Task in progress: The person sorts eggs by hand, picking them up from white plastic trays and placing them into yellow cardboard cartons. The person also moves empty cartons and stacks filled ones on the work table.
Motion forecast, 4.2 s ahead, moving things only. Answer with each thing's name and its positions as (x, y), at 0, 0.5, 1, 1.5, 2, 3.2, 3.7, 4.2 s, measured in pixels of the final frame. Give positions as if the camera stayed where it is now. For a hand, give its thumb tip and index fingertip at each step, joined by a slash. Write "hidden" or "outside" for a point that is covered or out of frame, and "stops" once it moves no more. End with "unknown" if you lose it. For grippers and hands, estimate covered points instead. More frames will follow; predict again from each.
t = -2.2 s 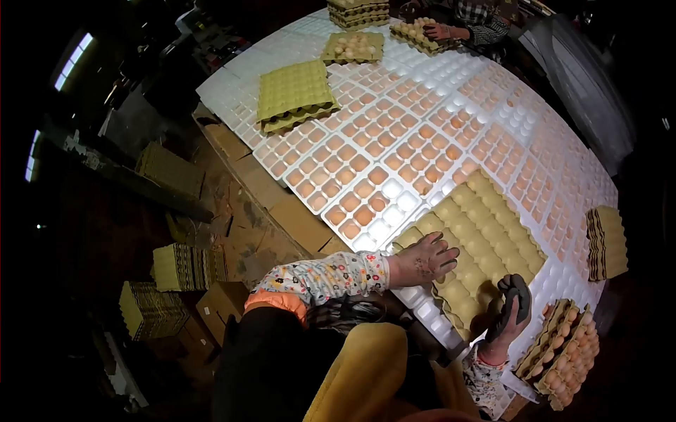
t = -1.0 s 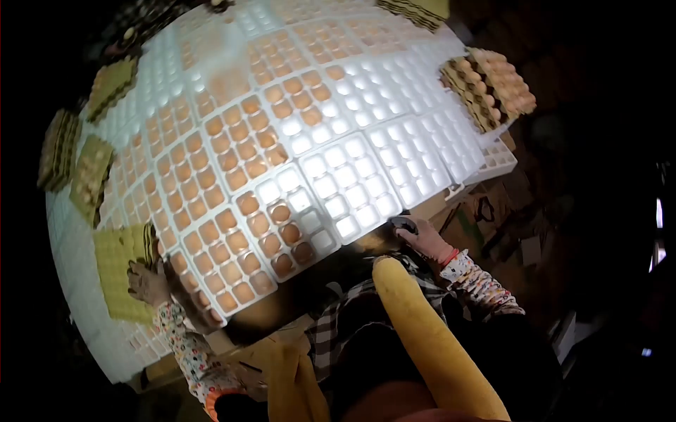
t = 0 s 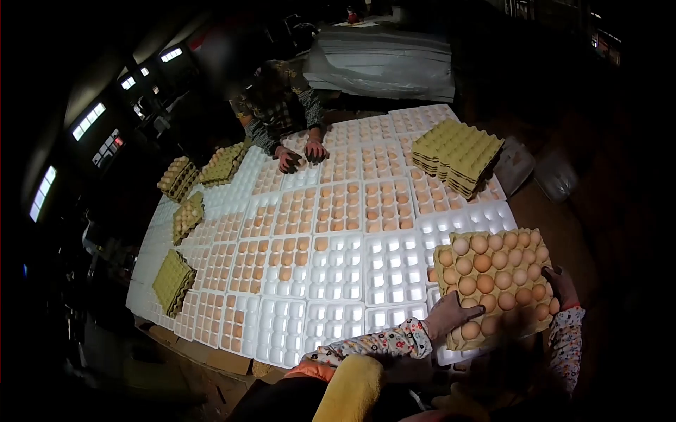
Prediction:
yellow cardboard egg carton: (496, 287) (397, 303) (355, 327) (363, 323) stops
pale egg: (461, 246) (334, 259) (316, 294) (323, 290) (323, 290) (323, 290) (322, 290) hidden
brown egg: (478, 244) (355, 259) (330, 295) (338, 290) (338, 290) (338, 290) (338, 290) (351, 266)
brown egg: (482, 263) (356, 282) (329, 310) (337, 306) (337, 306) (337, 306) (344, 294) hidden
brown egg: (524, 238) (434, 244) (390, 288) stops
brown egg: (536, 238) (458, 240) (405, 286) stops
left hand: (481, 310)/(470, 295) (340, 328)/(331, 315) (315, 357)/(300, 334) (318, 351)/(314, 332) (320, 330)/(322, 313) (278, 272)/(274, 259) (316, 291)/(316, 285) (337, 266)/(338, 258)
right hand: (544, 268)/(544, 272) (461, 315)/(461, 300) (373, 346)/(384, 323) (337, 338)/(344, 330) (333, 330)/(333, 316) (335, 280)/(342, 274) (344, 291)/(345, 290) (346, 270)/(350, 260)

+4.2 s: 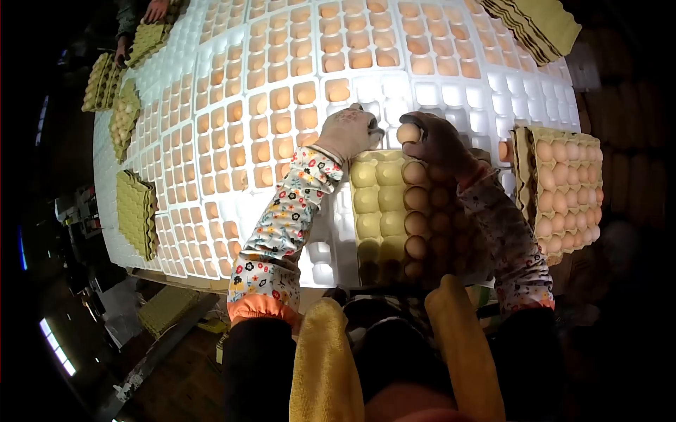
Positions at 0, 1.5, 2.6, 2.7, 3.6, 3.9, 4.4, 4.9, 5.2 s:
left hand: (379, 131)/(374, 115) (420, 232)/(418, 219) (246, 187)/(236, 177) (233, 190)/(237, 186) (423, 284)/(425, 264) (424, 267)/(418, 239) (460, 268)/(459, 255) (252, 271)/(243, 254) (253, 279)/(255, 258)
right hand: (403, 143)/(406, 124) (454, 228)/(449, 215) (300, 206)/(303, 186) (311, 227)/(320, 207) (452, 266)/(458, 247) (482, 265)/(475, 251) (479, 265)/(479, 249) (302, 299)/(290, 278) (266, 258)/(257, 240)

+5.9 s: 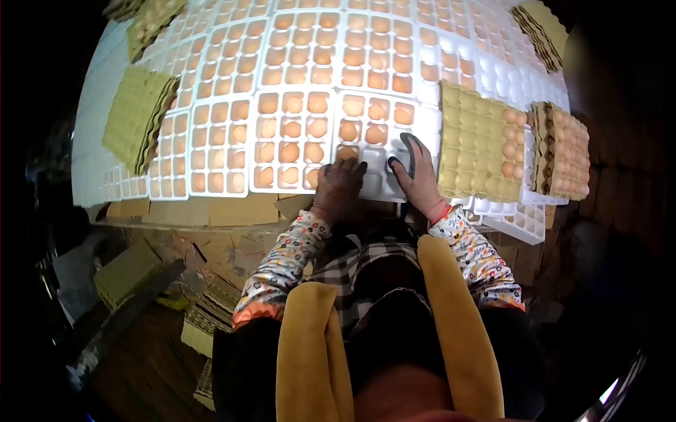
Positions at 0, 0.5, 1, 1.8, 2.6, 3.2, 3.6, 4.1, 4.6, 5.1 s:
yellow cardboard egg carton: (482, 145) (482, 145) (482, 145) (482, 145) (482, 145) (482, 145) (482, 145) (476, 139) (167, 106) (110, 132)
brown egg: (510, 116) (510, 116) (510, 116) (510, 116) (510, 116) (511, 109) (450, 39) hidden hidden hidden
brown egg: (521, 119) (521, 119) (521, 119) (521, 119) (521, 119) (529, 116) (488, 80) stops
left hand: (357, 184)/(361, 164) (507, 182)/(512, 168) (513, 164)/(511, 143) (434, 193)/(412, 178) (391, 154)/(395, 135) (515, 121)/(516, 116) (456, 47)/(451, 34) (464, 165)/(441, 147) (147, 175)/(146, 166) (155, 114)/(135, 112)
right hand: (390, 165)/(404, 137) (516, 179)/(523, 166) (520, 166)/(522, 149) (522, 146)/(524, 130) (424, 142)/(416, 127) (536, 117)/(531, 110) (495, 81)/(494, 70) (511, 172)/(512, 162) (446, 182)/(440, 169) (412, 180)/(412, 165)

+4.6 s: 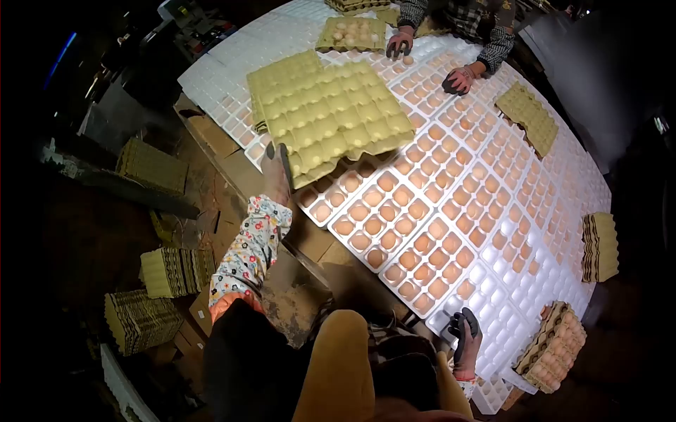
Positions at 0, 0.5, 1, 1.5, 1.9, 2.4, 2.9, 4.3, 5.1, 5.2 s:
yellow cardboard egg carton: (336, 118) (277, 80) (294, 81) (296, 89) stops
brown egg: hidden hidden hidden hidden (573, 322) (573, 322) (573, 322) (573, 322) (573, 320) (589, 328)
left hand: (282, 143)/(284, 136) (317, 111)/(307, 93) (291, 107)/(292, 93) (461, 297)/(473, 277) (530, 376)/(545, 366) (542, 366)/(550, 348) (565, 345)/(566, 331) (532, 229)/(532, 216) (570, 322)/(575, 309) (581, 319)/(582, 313)
right hand: (464, 321)/(465, 311) (443, 306)/(449, 296) (423, 313)/(429, 305) (453, 372)/(462, 364) (538, 379)/(544, 370) (546, 366)/(553, 355) (551, 358)/(562, 342) (557, 312)/(569, 300) (571, 326)/(576, 317) (588, 335)/(585, 327)

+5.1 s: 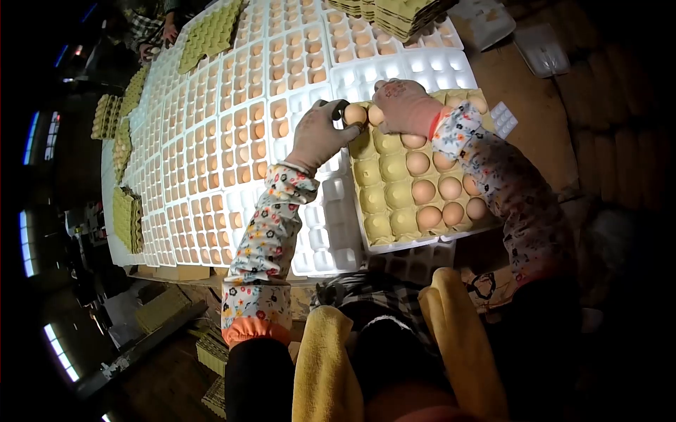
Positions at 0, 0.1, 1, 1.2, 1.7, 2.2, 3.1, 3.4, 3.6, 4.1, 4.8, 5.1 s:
brown egg: (355, 114) (339, 105) (247, 199) hidden hidden hidden hidden hidden hidden hidden hidden hidden
brown egg: (377, 113) (396, 95) (267, 203) (256, 202) hidden hidden hidden hidden hidden hidden hidden hidden
left hand: (354, 127)/(348, 105) (338, 114)/(341, 102) (246, 211)/(234, 195) (238, 208)/(230, 195) (258, 210)/(252, 198) (378, 236)/(372, 210) (407, 177)/(399, 149) (409, 224)/(384, 186) (285, 268)/(266, 262) (234, 250)/(224, 240) (236, 239)/(226, 229) (263, 248)/(252, 232)
right hand: (384, 121)/(385, 102) (404, 107)/(398, 100) (273, 212)/(268, 192) (261, 205)/(257, 191) (258, 234)/(255, 218) (421, 248)/(436, 220) (477, 185)/(468, 166) (455, 172)/(446, 142) (433, 182)/(437, 150) (267, 258)/(259, 241) (264, 231)/(260, 211) (287, 237)/(289, 220)

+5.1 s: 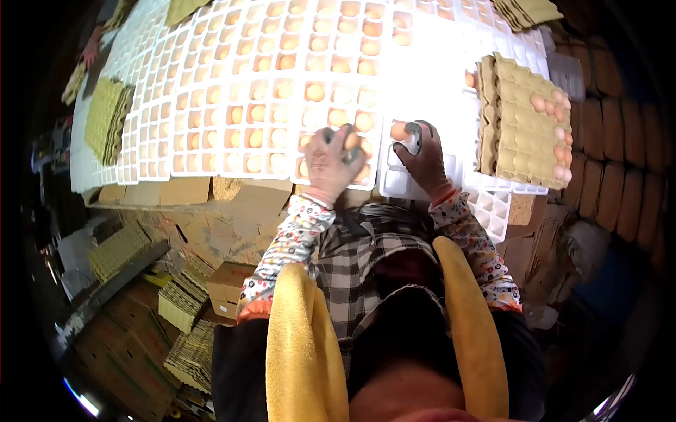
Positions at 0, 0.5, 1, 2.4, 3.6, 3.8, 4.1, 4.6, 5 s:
brown egg: (538, 102) (538, 102) (538, 102) (538, 102) (546, 81) hidden hidden hidden hidden
brown egg: (559, 113) (559, 113) (559, 113) (559, 113) (559, 113) (553, 109) (564, 78) hidden hidden
pale brown egg: (557, 96) (557, 96) (557, 96) (557, 96) (557, 96) (557, 96) (557, 96) (489, 31) (437, 20)
pale brown egg: (565, 102) (565, 102) (565, 102) (565, 102) (565, 102) (565, 102) (572, 103) (567, 80) (443, 28)
left hand: (359, 154)/(349, 131) (540, 193)/(552, 168) (577, 157)/(567, 141) (405, 80)/(416, 68) (559, 82)/(552, 81) (557, 118)/(551, 99) (569, 87)/(565, 80) (501, 42)/(480, 26) (443, 28)/(442, 15)
right hand: (399, 147)/(411, 128) (561, 192)/(571, 172) (576, 166)/(576, 150) (442, 92)/(427, 69) (578, 123)/(574, 110) (587, 116)/(590, 103) (577, 109)/(574, 94) (570, 84)/(563, 71) (453, 24)/(449, 20)

